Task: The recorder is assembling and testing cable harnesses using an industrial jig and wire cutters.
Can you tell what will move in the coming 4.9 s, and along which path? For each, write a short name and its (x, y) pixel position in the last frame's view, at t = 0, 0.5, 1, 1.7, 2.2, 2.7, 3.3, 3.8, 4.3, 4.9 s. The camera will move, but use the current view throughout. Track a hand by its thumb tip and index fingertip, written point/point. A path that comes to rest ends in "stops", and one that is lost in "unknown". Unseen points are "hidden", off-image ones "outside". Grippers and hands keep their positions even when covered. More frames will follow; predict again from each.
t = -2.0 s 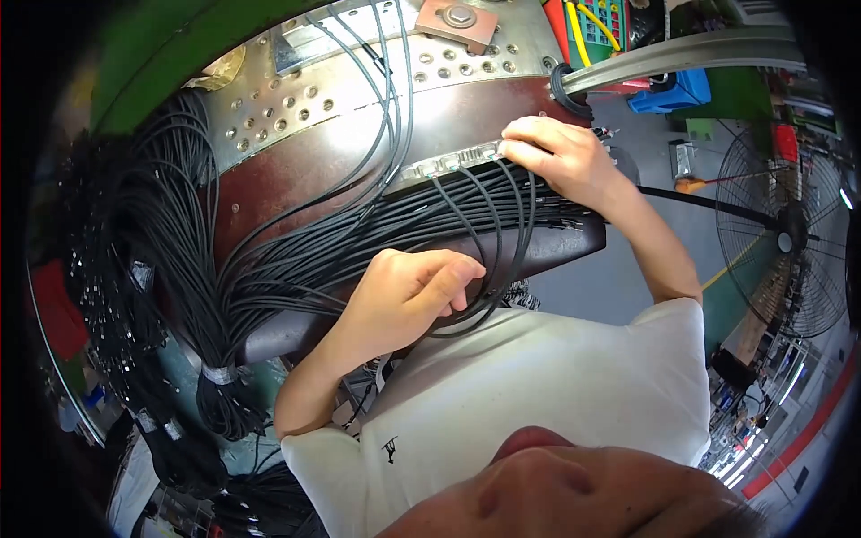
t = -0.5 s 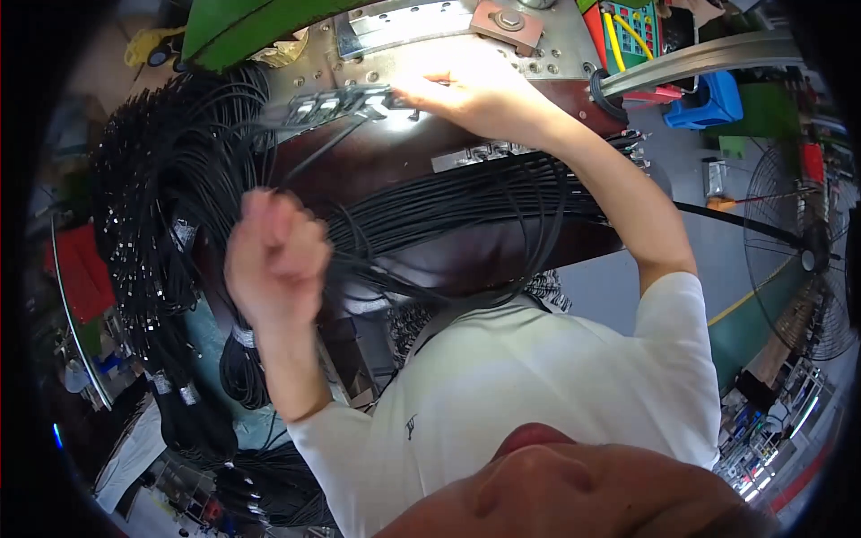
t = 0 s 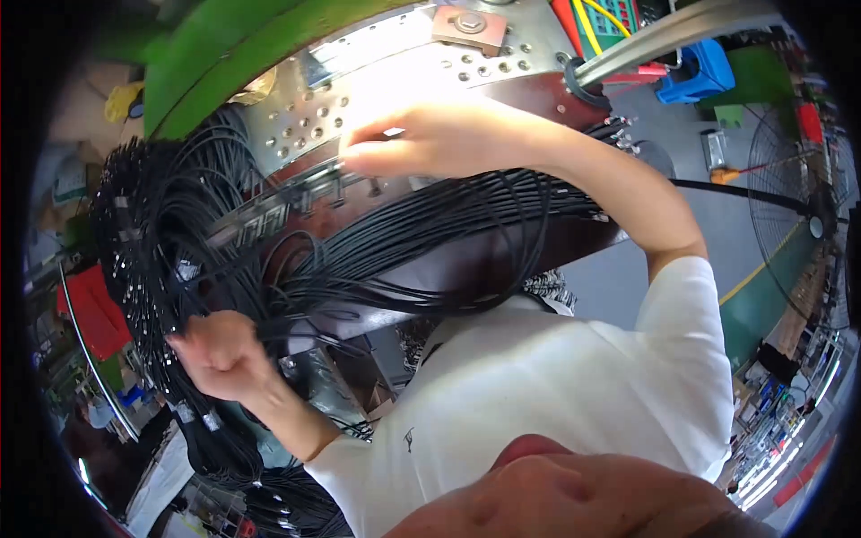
slotted metal jig bar: (477, 158) (477, 158) (449, 156) hidden hidden hidden hidden hidden hidden hidden
slotted metal jig bar: (280, 202) (381, 120) (400, 117) stops
black branched cable harness: (209, 309) (153, 319) hidden hidden hidden hidden hidden hidden hidden hidden
black branched cable harness: (518, 235) (518, 235) (494, 234) (406, 118) (417, 127) stops
black plastic molding runner: (287, 215) (386, 123) (404, 125) stops
left hand: (173, 335)/(205, 357) (125, 325)/(134, 320) (462, 217)/(489, 231) (327, 46)/(332, 46) (347, 56)/(331, 46) (357, 49)/(336, 42) (354, 47)/(336, 40) (355, 55)/(328, 39) (348, 54)/(319, 34) (343, 50)/(330, 33)
right hand: (337, 172)/(356, 168) (436, 97)/(423, 77) (473, 148)/(460, 129) (427, 28)/(418, 15) (443, 40)/(436, 30) (443, 36)/(441, 29) (451, 19)/(455, 11) (423, 16)/(428, 2) (438, 31)/(435, 15) (631, 213)/(633, 196)

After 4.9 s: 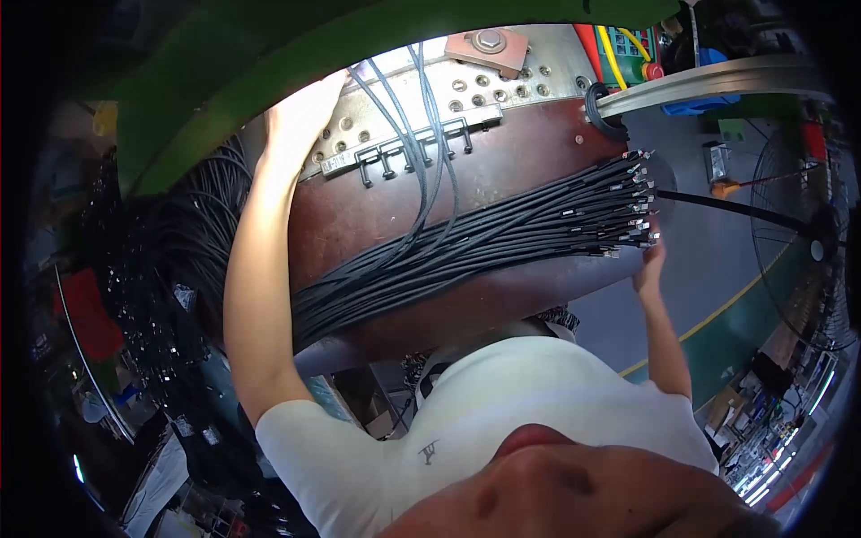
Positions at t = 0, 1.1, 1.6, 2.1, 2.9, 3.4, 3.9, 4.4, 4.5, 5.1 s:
slotted metal jig bar: (412, 140) (412, 140) (412, 140) (412, 140) (412, 140) (412, 140) (460, 210) (487, 200) stops
black branched cable harness: hidden hidden hidden hidden (576, 206) (616, 214) (493, 247) (453, 259) (444, 254) (442, 264)
black plastic molding runner: (416, 152) (416, 152) (416, 152) (441, 143) hidden hidden hidden hidden hidden hidden
left hand: (352, 63)/(338, 42) (371, 328)/(365, 320) (442, 380)/(446, 349) (361, 290)/(320, 252) (432, 293)/(418, 272) (601, 234)/(609, 239) (499, 257)/(521, 247) (463, 254)/(487, 254) (454, 251)/(484, 252) (442, 267)/(474, 263)
right hand: (636, 238)/(638, 221) (590, 260)/(586, 250) (679, 190)/(681, 171) (466, 138)/(462, 100) (659, 170)/(671, 163) (611, 207)/(611, 190) (506, 196)/(501, 183) (487, 263)/(470, 241) (508, 238)/(497, 201) (493, 227)/(472, 216)

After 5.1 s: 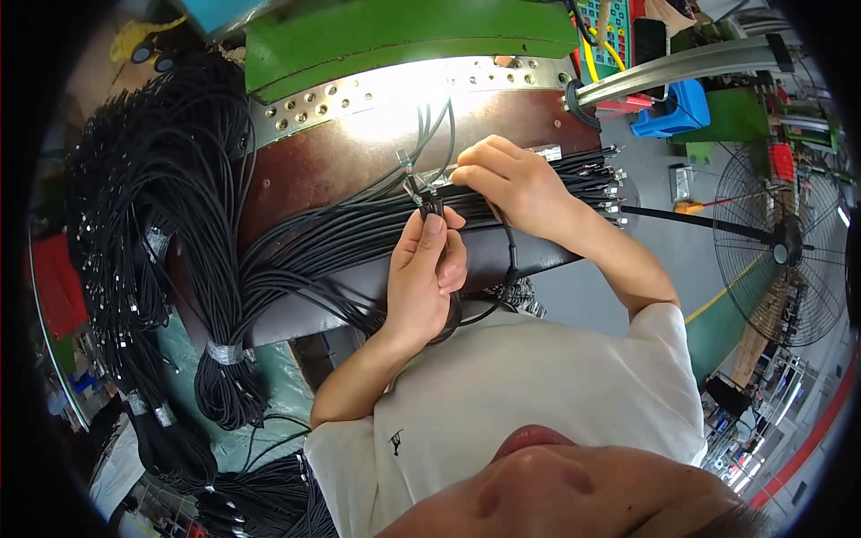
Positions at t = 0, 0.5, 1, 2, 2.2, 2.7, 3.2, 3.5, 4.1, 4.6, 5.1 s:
slotted metal jig bar: hidden hidden hidden (391, 38) (391, 38) (391, 38) (391, 38) (398, 36) (422, 98) (434, 113) (434, 113)
slotted metal jig bar: (457, 171) (457, 171) (457, 171) (457, 171) (457, 171) (457, 171) (457, 171) (457, 171) (457, 171) (403, 63) (418, 30)
black branched cable harness: (433, 132) (433, 132) (433, 132) (433, 132) (433, 132) (433, 132) (428, 98) (433, 90) hidden hidden hidden
black branched cable harness: (433, 208) (472, 228) (473, 229) (493, 216) (497, 211) (529, 227) (512, 224) (512, 224) (512, 224) (447, 148) (398, 102)
left hand: (431, 216)/(461, 216) (461, 227)/(489, 243) (471, 228)/(497, 247) (498, 208)/(533, 235) (503, 205)/(536, 235) (520, 210)/(525, 212) (440, 42)/(449, 53) (418, 30)/(449, 43) (70, 291)/(94, 262) (464, 145)/(491, 180) (380, 19)/(394, 37)
right hand: (477, 191)/(460, 175) (485, 205)/(470, 185) (496, 191)/(484, 175) (513, 174)/(514, 163) (519, 176)/(525, 165) (548, 164)/(548, 157) (502, 54)/(484, 35) (465, 9)/(460, 16) (458, 116)/(452, 78) (442, 73)/(431, 55) (431, 9)/outside

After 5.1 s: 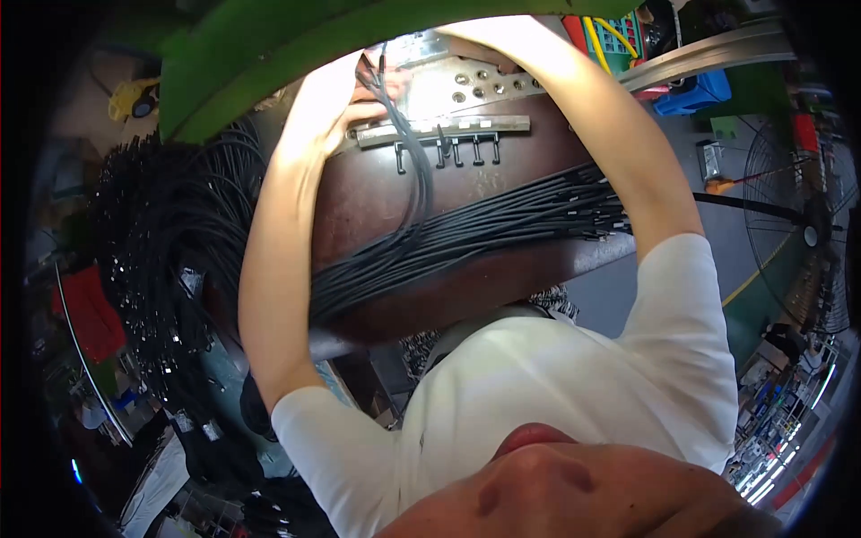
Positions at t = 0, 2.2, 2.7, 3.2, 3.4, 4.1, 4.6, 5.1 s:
slotted metal jig bar: (444, 129) (444, 129) (444, 129) (444, 129) (444, 129) (472, 138) (486, 204) (486, 204)
black branched cable harness: (401, 128) (408, 182) stops
black branched cable harness: hidden hidden hidden hidden hidden (642, 245) (510, 223) (496, 242)
black plastic molding runner: (448, 148) (448, 148) (448, 148) (590, 139) hidden hidden hidden hidden
left hand: (367, 44)/(386, 59) (374, 322)/(369, 312) (534, 324)/(537, 267) (346, 282)/(338, 259) (327, 279)/(321, 266) (634, 250)/(624, 270) (519, 251)/(522, 230) (508, 257)/(499, 231)
right hand: (418, 24)/(414, 10) (578, 247)/(574, 232) (522, 185)/(520, 147) (644, 149)/(642, 130) (564, 145)/(561, 116) (509, 132)/(499, 118) (539, 183)/(523, 168) (530, 189)/(495, 205)

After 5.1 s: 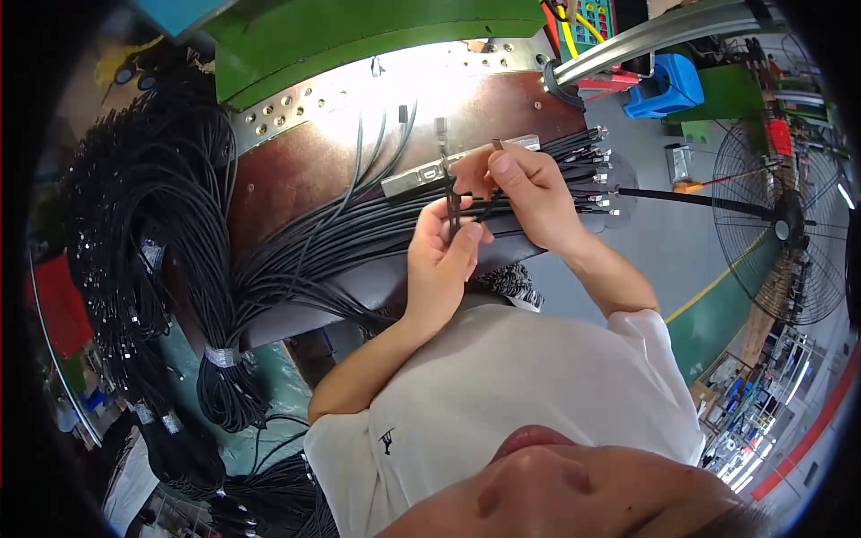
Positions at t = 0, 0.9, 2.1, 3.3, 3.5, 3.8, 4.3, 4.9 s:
black branched cable harness: (461, 206) (444, 208) (417, 208) (327, 237) (350, 243) (383, 246) (369, 225) (443, 210)
left hand: (473, 222)/(464, 199) (451, 217)/(468, 213) (416, 215)/(436, 217) (333, 255)/(340, 253) (355, 257)/(360, 254) (388, 274)/(392, 267) (390, 230)/(407, 200) (442, 219)/(474, 228)
right hand: (497, 149)/(461, 167) (479, 165)/(478, 132) (462, 202)/(436, 191) (410, 219)/(403, 196) (406, 253)/(416, 229) (562, 143)/(565, 130) (506, 152)/(490, 137) (470, 166)/(470, 152)

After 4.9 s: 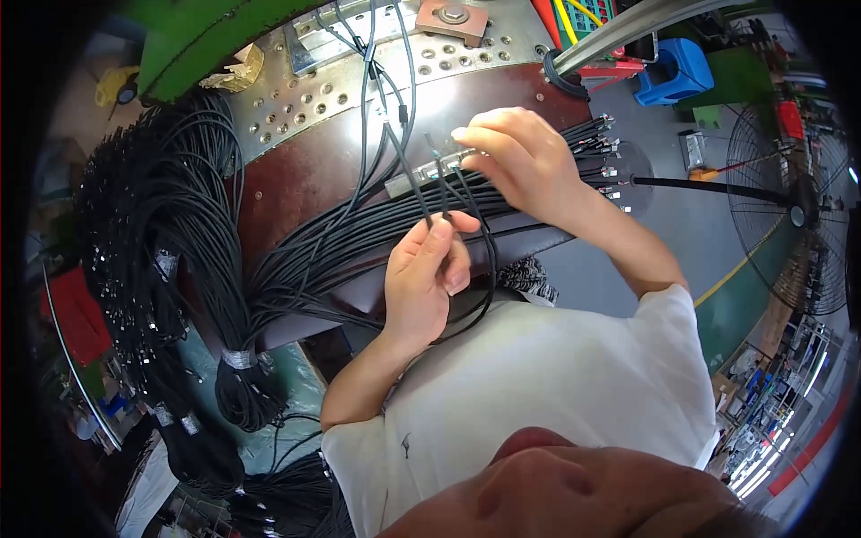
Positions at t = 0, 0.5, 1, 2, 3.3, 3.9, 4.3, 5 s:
yellow-handled wire cutters: (574, 15) (574, 15) (574, 15) (574, 15) (540, 195) (509, 195) (550, 120) (569, 8)
black branched cable harness: (444, 213) (471, 230) (486, 227) (469, 214) (468, 218) (467, 231) (461, 231) (473, 209)
left hand: (443, 222)/(476, 229) (463, 266)/(478, 281) (487, 261)/(489, 291) (465, 222)/(457, 237) (447, 193)/(444, 155) (441, 214)/(433, 174) (399, 193)/(422, 167) (460, 208)/(450, 157)
right hand: (469, 166)/(466, 152) (500, 159)/(497, 152) (512, 158)/(498, 146) (560, 127)/(546, 111) (548, 200)/(543, 153) (534, 212)/(505, 166) (562, 135)/(565, 77) (626, 79)/(632, 64)

